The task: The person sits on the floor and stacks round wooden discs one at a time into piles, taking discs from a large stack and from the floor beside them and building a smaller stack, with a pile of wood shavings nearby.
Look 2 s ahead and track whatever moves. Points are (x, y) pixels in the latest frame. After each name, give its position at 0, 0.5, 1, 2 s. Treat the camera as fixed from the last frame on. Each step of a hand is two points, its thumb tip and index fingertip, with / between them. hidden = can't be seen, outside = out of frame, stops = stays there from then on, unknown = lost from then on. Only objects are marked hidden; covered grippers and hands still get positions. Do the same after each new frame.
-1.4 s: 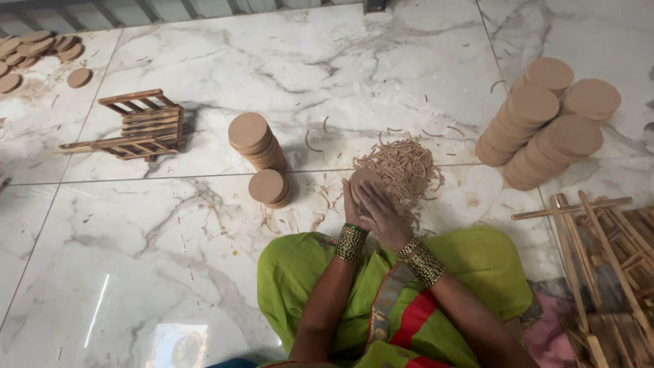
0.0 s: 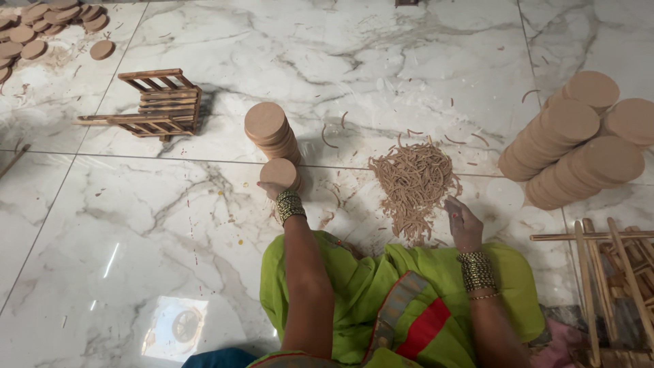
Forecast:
round wooden disc: (614, 159) (614, 159) (616, 161) (395, 208)
left hand: (247, 178)/(269, 179) (243, 178)/(237, 196) (322, 187)/(305, 185) (378, 190)/(387, 202)
right hand: (455, 211)/(451, 197) (579, 154)/(594, 139) (570, 156)/(620, 130) (391, 212)/(406, 196)

